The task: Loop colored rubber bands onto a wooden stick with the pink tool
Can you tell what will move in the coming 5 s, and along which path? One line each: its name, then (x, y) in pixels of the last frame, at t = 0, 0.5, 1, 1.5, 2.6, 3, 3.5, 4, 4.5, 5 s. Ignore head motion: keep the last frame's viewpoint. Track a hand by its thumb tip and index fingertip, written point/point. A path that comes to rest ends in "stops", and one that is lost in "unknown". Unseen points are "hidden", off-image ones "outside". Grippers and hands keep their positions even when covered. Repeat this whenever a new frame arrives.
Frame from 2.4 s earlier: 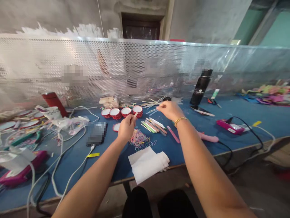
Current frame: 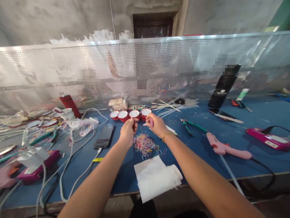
pink pen-shaped tool: (151, 122) (158, 117) (161, 114) (160, 114) (158, 121) stops
left hand: (135, 116)/(137, 120) (150, 122)/(149, 128) (151, 126)/(149, 128) (153, 125)/(155, 128) (150, 122)/(149, 128) stops
right hand: (147, 124)/(147, 120) (144, 117)/(150, 116) (147, 114)/(152, 112) (147, 115)/(152, 112) (151, 117)/(152, 121) stops

